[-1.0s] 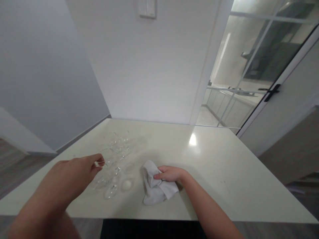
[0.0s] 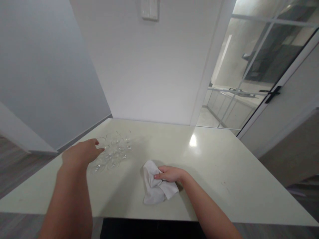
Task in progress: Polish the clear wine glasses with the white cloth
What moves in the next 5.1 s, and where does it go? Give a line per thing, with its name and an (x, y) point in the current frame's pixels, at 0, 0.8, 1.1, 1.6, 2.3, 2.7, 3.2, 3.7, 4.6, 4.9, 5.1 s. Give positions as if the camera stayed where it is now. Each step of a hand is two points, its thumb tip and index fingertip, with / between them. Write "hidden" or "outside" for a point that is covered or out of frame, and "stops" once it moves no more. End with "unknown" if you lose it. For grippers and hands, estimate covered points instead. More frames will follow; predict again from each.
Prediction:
white cloth: (158, 185) (167, 157) (168, 152) (168, 154) (169, 154) (169, 155) (166, 161) (163, 163) (172, 151) (172, 155) (171, 162)
clear wine glass: (128, 141) (128, 141) (128, 141) (128, 141) (128, 141) (128, 141) (128, 141) (128, 142) (168, 154) stops
left hand: (104, 148)/(97, 143) (169, 145)/(166, 143) (165, 146)/(165, 149) (175, 159)/(174, 152) (174, 156)/(173, 154) (174, 156)/(173, 155) (153, 143)/(153, 143) (138, 143)/(128, 145) (166, 156)/(164, 155) (168, 157)/(166, 153) (166, 152)/(166, 154)
right hand: (154, 179)/(152, 180) (172, 147)/(165, 147) (170, 148)/(167, 146) (171, 149)/(165, 152) (169, 150)/(165, 154) (169, 150)/(165, 154) (168, 149)/(163, 151) (168, 150)/(164, 153) (169, 154)/(171, 149) (173, 150)/(174, 147) (177, 146)/(173, 148)

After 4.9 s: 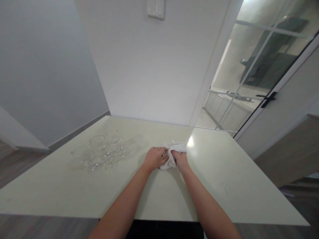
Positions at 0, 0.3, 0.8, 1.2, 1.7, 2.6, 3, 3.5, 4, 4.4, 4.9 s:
white cloth: (171, 155) (170, 162) (170, 162) (171, 155) (170, 159) (170, 167) (171, 169) (170, 168) (171, 168) (172, 170) (168, 168)
left hand: (168, 157)/(166, 153) (166, 152)/(165, 155) (165, 149)/(163, 150) (160, 145)/(159, 152) (161, 146)/(157, 153) (159, 145)/(156, 152) (158, 148)/(156, 154) (157, 144)/(156, 152) (157, 143)/(156, 151) (159, 146)/(156, 153) (155, 143)/(154, 152)
right hand: (172, 150)/(173, 148) (176, 147)/(172, 149) (173, 149)/(172, 149) (165, 158)/(168, 151) unknown

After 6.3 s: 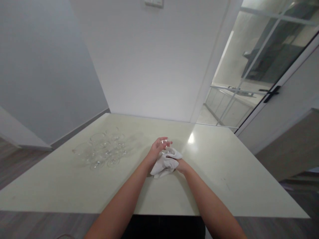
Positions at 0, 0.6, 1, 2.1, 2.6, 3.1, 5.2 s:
white cloth: (165, 164) (168, 160) (170, 158) (174, 154) (173, 155) (173, 155) hidden
clear wine glass: (166, 148) (168, 147) (170, 146) stops
left hand: (166, 144)/(167, 140) (167, 145)/(165, 139) (162, 140)/(165, 139) (167, 152)/(169, 152) (168, 150)/(167, 150) (168, 150)/(167, 149) (165, 143)/(166, 142)

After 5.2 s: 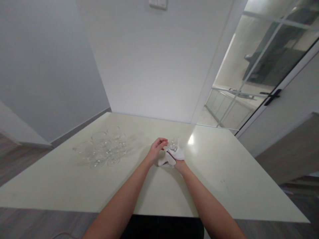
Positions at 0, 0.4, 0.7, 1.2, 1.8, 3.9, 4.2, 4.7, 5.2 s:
clear wine glass: (172, 146) (167, 148) (165, 146) (165, 147) (159, 144) stops
left hand: (166, 143)/(166, 142) (166, 145)/(168, 141) (169, 147)/(168, 142) (167, 144)/(166, 140) (157, 137)/(158, 136) (155, 137)/(157, 133) stops

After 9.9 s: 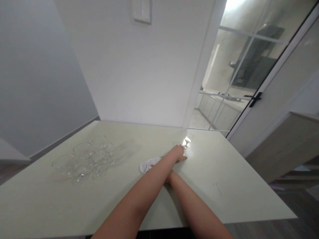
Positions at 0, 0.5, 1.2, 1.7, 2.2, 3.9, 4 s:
white cloth: hidden (158, 167) (158, 167) (158, 167) (167, 158) (168, 159) hidden
clear wine glass: (109, 154) (109, 154) (113, 155) (135, 149) (158, 156) (161, 172) (160, 171)
left hand: (187, 159)/(185, 149) (143, 146)/(139, 142) (112, 159)/(122, 153) (131, 148)/(134, 149) (156, 152)/(159, 155) (158, 157)/(155, 161) (156, 155)/(153, 159)

